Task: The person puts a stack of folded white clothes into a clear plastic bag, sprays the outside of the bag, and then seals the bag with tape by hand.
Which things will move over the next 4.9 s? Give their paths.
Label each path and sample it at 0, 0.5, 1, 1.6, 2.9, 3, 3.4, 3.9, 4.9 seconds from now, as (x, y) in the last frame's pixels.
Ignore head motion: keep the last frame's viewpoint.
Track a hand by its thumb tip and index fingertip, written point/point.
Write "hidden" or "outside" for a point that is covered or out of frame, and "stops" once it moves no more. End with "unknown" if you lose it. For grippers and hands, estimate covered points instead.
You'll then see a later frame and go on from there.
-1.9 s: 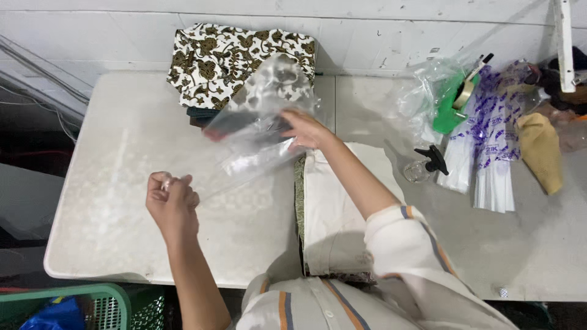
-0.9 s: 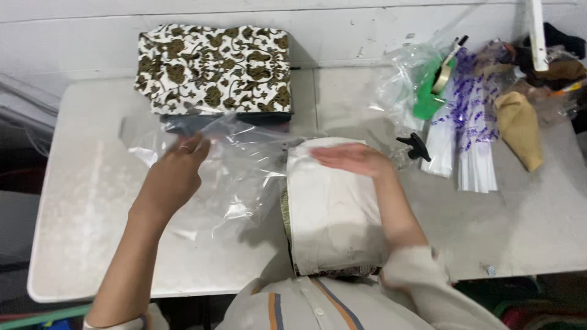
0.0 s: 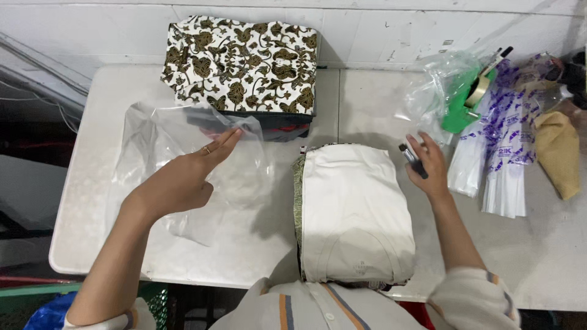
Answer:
clear plastic bag: (188, 160) (151, 152) (131, 159) (146, 167) (197, 138) (182, 149) (197, 142) (197, 116) (286, 96)
clear spray bottle with black trigger: (414, 160) (296, 169) (292, 162) (303, 165) (440, 173) stops
left hand: (195, 193)/(241, 139) (203, 186)/(251, 128) (202, 191)/(251, 134) (207, 197)/(257, 144) (260, 204)/(319, 173) (249, 191)/(290, 161) (260, 207)/(254, 180) (240, 148)/(237, 143) (289, 125)/(298, 146)
right hand: (409, 165)/(408, 139) (298, 183)/(289, 173) (292, 175)/(279, 168) (302, 173)/(292, 160) (307, 156)/(302, 137) (303, 145)/(296, 135) (337, 131)/(333, 127) (349, 151)/(345, 145) (389, 152)/(386, 149)

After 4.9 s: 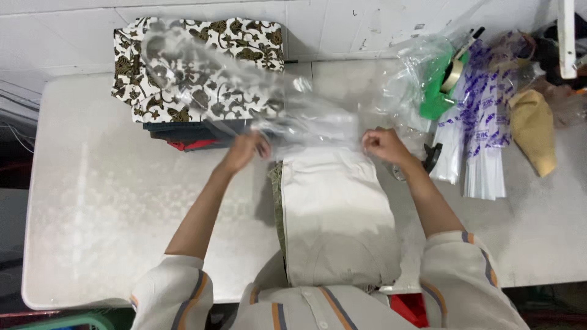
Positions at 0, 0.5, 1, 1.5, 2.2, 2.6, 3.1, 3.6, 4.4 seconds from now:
clear plastic bag: (252, 99) (253, 161) (251, 152) (283, 143) (286, 142) (296, 142) (304, 150) (310, 158) (316, 156)
left hand: (258, 131)/(270, 151) (273, 164)/(285, 169) (276, 188)/(278, 198) (281, 161)/(281, 163) (303, 152)/(293, 160) (289, 175)/(283, 174) (273, 198)/(272, 187) (276, 225)/(283, 214) (272, 166)/(278, 178)
right hand: (366, 146)/(363, 144) (349, 156)/(346, 156) (377, 183)/(375, 179) (366, 156)/(372, 156) (372, 152)/(376, 154) (380, 167)/(388, 179) (373, 186)/(381, 171) (375, 228)/(380, 211) (383, 164)/(370, 173)

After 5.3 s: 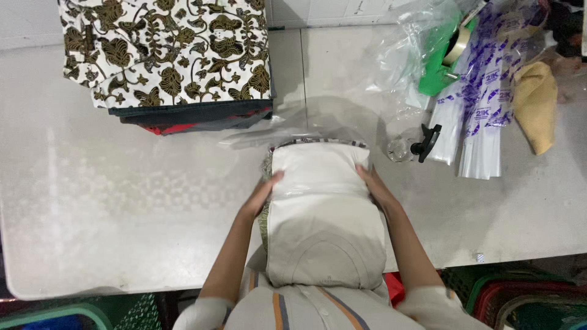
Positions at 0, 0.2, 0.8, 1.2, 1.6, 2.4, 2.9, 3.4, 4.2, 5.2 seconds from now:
clear plastic bag: (312, 151) (315, 155) (312, 157) (312, 153) (314, 160) (314, 161) (315, 159) (316, 161) (315, 177) (318, 178)
left hand: (283, 173)/(274, 176) (276, 188)/(275, 188) (281, 179)/(267, 187) (275, 152)/(273, 162) (263, 162)/(263, 171) (266, 150)/(270, 160) (252, 199)/(261, 188) (265, 201)/(266, 199) (269, 224)/(262, 214) (255, 184)/(258, 179)
right hand: (354, 161)/(358, 162) (361, 181)/(367, 176) (356, 179)/(365, 176) (357, 146)/(361, 150) (371, 156)/(364, 159) (359, 145)/(357, 152) (374, 206)/(376, 184) (375, 196)/(373, 194) (372, 228)/(374, 223) (377, 170)/(365, 172)

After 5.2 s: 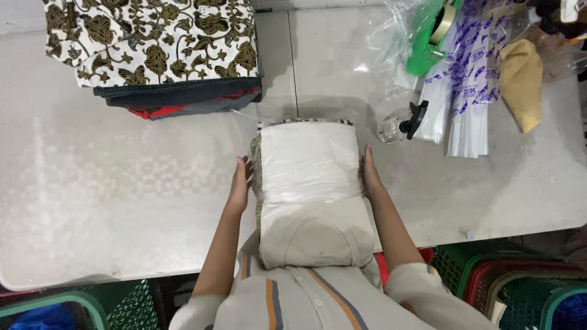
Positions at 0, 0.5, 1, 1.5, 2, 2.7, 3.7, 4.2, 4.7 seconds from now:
clear plastic bag: (307, 156) (305, 160) (308, 155) (307, 153) (307, 154) (307, 153) (311, 176) (309, 197) (309, 210)
stack of folded clothes with white top: (314, 193) (314, 193) (314, 193) (314, 193) (314, 193) (314, 193) (314, 193) (314, 193) (313, 208)
left hand: (244, 161)/(248, 160) (256, 199)/(252, 184) (258, 203)/(258, 188) (254, 199)/(257, 179) (253, 196)/(257, 179) (262, 198)/(262, 192) (271, 235)/(261, 240) (261, 222)/(247, 206) (285, 254)/(259, 225)
right hand: (365, 145)/(355, 150) (362, 192)/(361, 176) (355, 195)/(363, 177) (356, 181)/(357, 170) (354, 177)/(356, 167) (350, 188)/(357, 185) (368, 230)/(366, 237) (378, 219)/(374, 206) (352, 253)/(364, 228)

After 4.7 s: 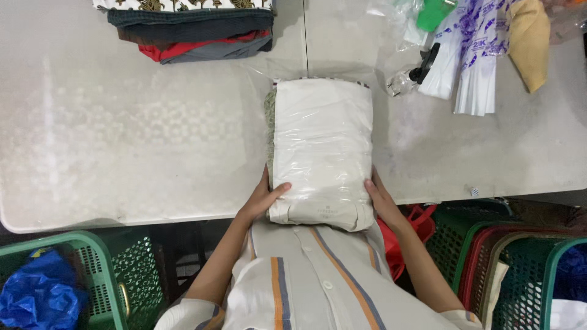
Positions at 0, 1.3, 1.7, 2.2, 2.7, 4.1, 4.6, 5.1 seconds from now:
clear plastic bag: (321, 142) (318, 146) (320, 143) (321, 150) (317, 148) (317, 153) (315, 153) (312, 133)
stack of folded clothes with white top: (322, 153) (320, 156) (320, 156) (320, 156) (320, 156) (320, 156) (316, 159) (313, 139)
left hand: (296, 183)/(269, 165) (265, 185)/(268, 173) (266, 181)/(270, 174) (267, 202)/(270, 192) (256, 163)/(253, 162) (266, 208)/(265, 179) (270, 203)/(265, 183) (247, 167)/(242, 142)
right hand: (364, 180)/(374, 166) (366, 187)/(364, 178) (368, 177)/(369, 175) (369, 207)/(364, 194) (390, 177)/(390, 167) (357, 204)/(360, 185) (360, 196)/(362, 191) (362, 172)/(368, 170)

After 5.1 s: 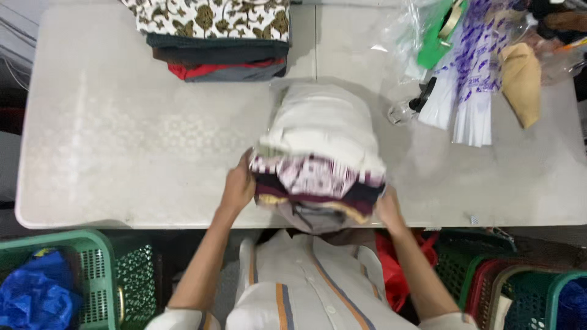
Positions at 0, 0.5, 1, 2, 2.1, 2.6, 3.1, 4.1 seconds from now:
clear plastic bag: (318, 151) (326, 120) (337, 66) (327, 105) (331, 127) (349, 132) (353, 105) (332, 120)
clear spray bottle with black trigger: (411, 105) (411, 105) (411, 105) (411, 105) (411, 105) (411, 105) (411, 105) (473, 36)
stack of folded clothes with white top: (318, 156) (326, 122) (334, 84) (326, 116) (331, 132) (333, 125) stops
left hand: (256, 176)/(254, 154) (231, 120)/(247, 106) (205, 9)/outside (238, 87)/(270, 92) (238, 90)/(264, 93) (343, 196)/(359, 120) (258, 133)/(232, 120) (255, 228)/(239, 233)
right hand: (363, 191)/(370, 190) (426, 129)/(412, 126) (518, 2)/outside (422, 96)/(424, 83) (415, 98)/(420, 84) (354, 133)/(336, 136) (524, 24)/(529, 24) (462, 44)/outside

